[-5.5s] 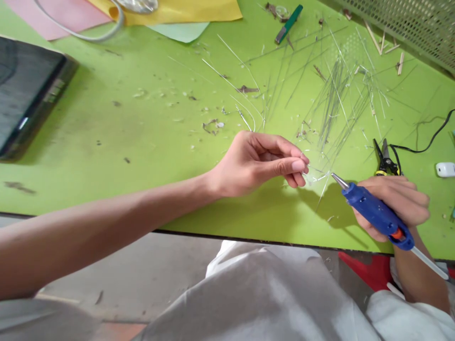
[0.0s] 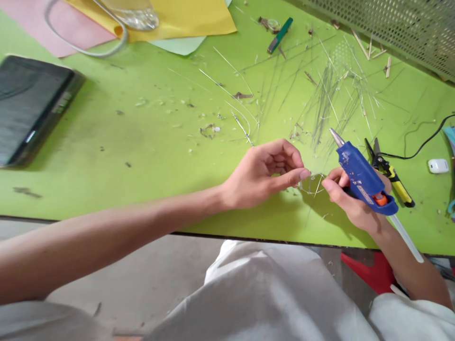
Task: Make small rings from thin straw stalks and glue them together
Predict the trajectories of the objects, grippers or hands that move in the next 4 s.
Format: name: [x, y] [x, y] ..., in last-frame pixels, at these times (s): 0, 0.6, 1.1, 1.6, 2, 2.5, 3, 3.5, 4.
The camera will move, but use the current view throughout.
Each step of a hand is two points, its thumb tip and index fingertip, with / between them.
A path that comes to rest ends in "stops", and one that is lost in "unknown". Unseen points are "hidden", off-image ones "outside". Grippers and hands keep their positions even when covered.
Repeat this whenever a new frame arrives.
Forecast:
blue hot glue gun: [363, 177] [368, 174] [374, 169] [383, 165] [391, 166] [385, 168] [396, 178] [371, 232] [367, 230]
small straw ring: [313, 183] [321, 172] [330, 167] [335, 165] [337, 172] [334, 176] [331, 194] [311, 213] [312, 215]
left hand: [324, 180]/[300, 170] [309, 150]/[292, 156] [297, 165]/[294, 169] [246, 225]/[275, 228] [355, 193]/[336, 177] [350, 191]/[331, 178] [341, 208]/[325, 195] [324, 220]/[306, 216] [331, 225]/[308, 221]
right hand: [321, 184]/[333, 188] [329, 176]/[339, 188] [334, 168]/[344, 179] [341, 167]/[352, 179] [348, 174]/[353, 180] [341, 177]/[349, 184] [356, 182]/[360, 188] [347, 211]/[350, 217] [340, 203]/[351, 216]

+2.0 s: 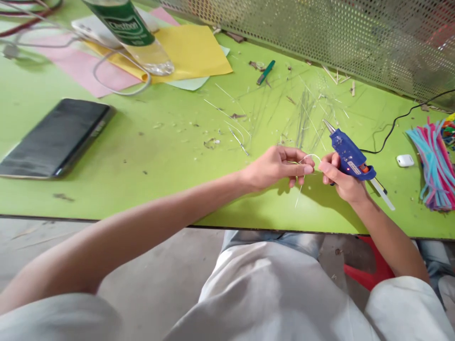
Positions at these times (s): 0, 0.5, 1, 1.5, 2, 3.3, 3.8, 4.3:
blue hot glue gun: [350, 155] [347, 157] [353, 163] [335, 203] [333, 202] [359, 176] [328, 182] [325, 182]
small straw ring: [311, 164] [309, 167] [302, 176] [284, 187] [285, 187] [294, 150] stops
left hand: [322, 175]/[311, 169] [316, 173]/[307, 170] [305, 181]/[300, 181] [289, 184]/[283, 194] [293, 186]/[285, 196] [305, 156]/[295, 160] [298, 154]/[295, 156] [294, 157]/[297, 158]
right hand: [318, 164]/[327, 172] [314, 168]/[324, 175] [326, 171]/[331, 176] [316, 189]/[322, 196] [310, 184]/[323, 196] [336, 172]/[338, 177] [316, 174]/[325, 184] [316, 175]/[329, 186]

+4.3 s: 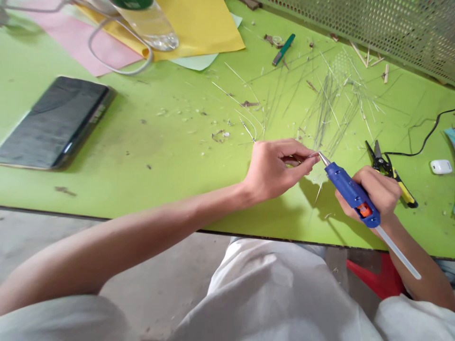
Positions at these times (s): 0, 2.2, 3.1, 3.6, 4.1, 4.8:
blue hot glue gun: [351, 193] hidden [370, 193] [374, 191] [366, 194] [357, 198]
small straw ring: [316, 155] [322, 161] [325, 173] [315, 180] [320, 161] [316, 154]
left hand: [317, 160]/[319, 161] [334, 170]/[315, 173] [339, 177]/[317, 185] [330, 185]/[310, 193] [311, 161]/[315, 166] [306, 157]/[311, 158]

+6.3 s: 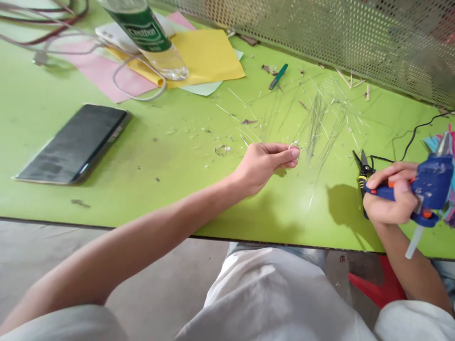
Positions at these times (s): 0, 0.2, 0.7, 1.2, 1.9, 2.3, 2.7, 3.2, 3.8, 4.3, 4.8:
blue hot glue gun: hidden [421, 160] [376, 147] [388, 150] [394, 154] stops
small straw ring: [295, 149] [296, 146] [313, 141] [367, 149] [314, 159] [318, 160] [317, 161] [304, 138] [295, 154] [295, 161] [300, 163]
thin straw stalk: [311, 199] [311, 199] [311, 199] [311, 199] [311, 199] [311, 199] [311, 199] [311, 199] [311, 199] [322, 249] [391, 231]
left hand: [305, 152]/[297, 154] [305, 149]/[298, 151] [310, 145]/[315, 137] [359, 155]/[367, 152] [321, 168]/[311, 164] [324, 170]/[312, 170] [323, 172]/[312, 170] [308, 144]/[302, 147] [301, 168]/[292, 165] [303, 171]/[293, 166] [305, 170]/[294, 168]

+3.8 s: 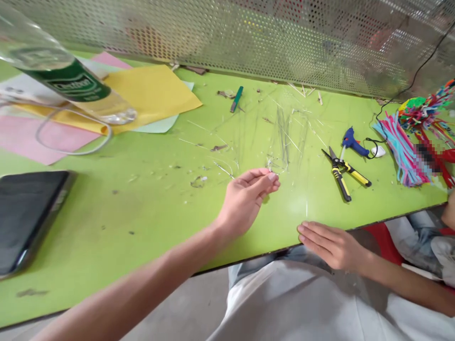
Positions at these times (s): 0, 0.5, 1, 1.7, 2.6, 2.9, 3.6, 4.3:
small straw ring: [271, 166] [272, 171] [278, 171] [269, 162] [269, 161] [268, 160] [263, 161] [264, 160]
thin straw stalk: [306, 208] [318, 238] [363, 203] [306, 162] stops
left hand: [279, 176]/[271, 175] [282, 177]/[272, 176] [283, 176]/[274, 177] [278, 171]/[269, 170] [277, 171]/[270, 172] [275, 170]/[268, 172] [271, 169]/[264, 172] [271, 169]/[264, 173]
right hand: [314, 249]/[300, 241] [316, 247]/[308, 228] [364, 204]/[361, 198] [297, 163]/[305, 161] [304, 159]/[310, 164] [305, 159]/[311, 164] stops

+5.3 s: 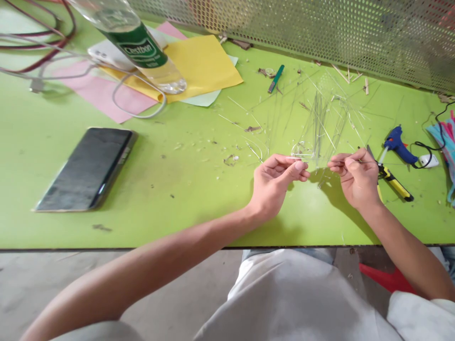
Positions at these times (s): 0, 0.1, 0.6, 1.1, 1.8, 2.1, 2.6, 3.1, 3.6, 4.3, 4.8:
small straw ring: [300, 151] [300, 151] [298, 150] [297, 150] [304, 160] [305, 160] [305, 162] [325, 173] [325, 189] [305, 163] [303, 167]
yellow and black snips: [385, 173] [385, 173] [385, 173] [385, 173] [385, 173] [385, 173] [385, 173] [385, 173] [385, 173] [388, 197] [335, 193]
thin straw stalk: [341, 163] [341, 163] [340, 164] [339, 163] [322, 169] [323, 170] [328, 171] [333, 173] [331, 190] [320, 164] [351, 149]
left hand: [310, 164]/[297, 164] [309, 164]/[296, 164] [308, 162]/[296, 164] [305, 161]/[292, 165] [312, 168]/[299, 169] [313, 169]/[299, 171] [317, 169]/[304, 170] [334, 181]/[324, 175] [319, 194]/[322, 195] [317, 174]/[305, 175] [316, 180]/[304, 177]
right hand: [343, 155]/[350, 162] [343, 156]/[350, 163] [342, 159]/[347, 164] [342, 160]/[347, 166] [317, 170]/[316, 168] [318, 170]/[319, 171] [327, 165]/[330, 167] [327, 176]/[324, 176] [327, 196]/[324, 195] [395, 211]/[399, 188] [341, 208]/[339, 187]

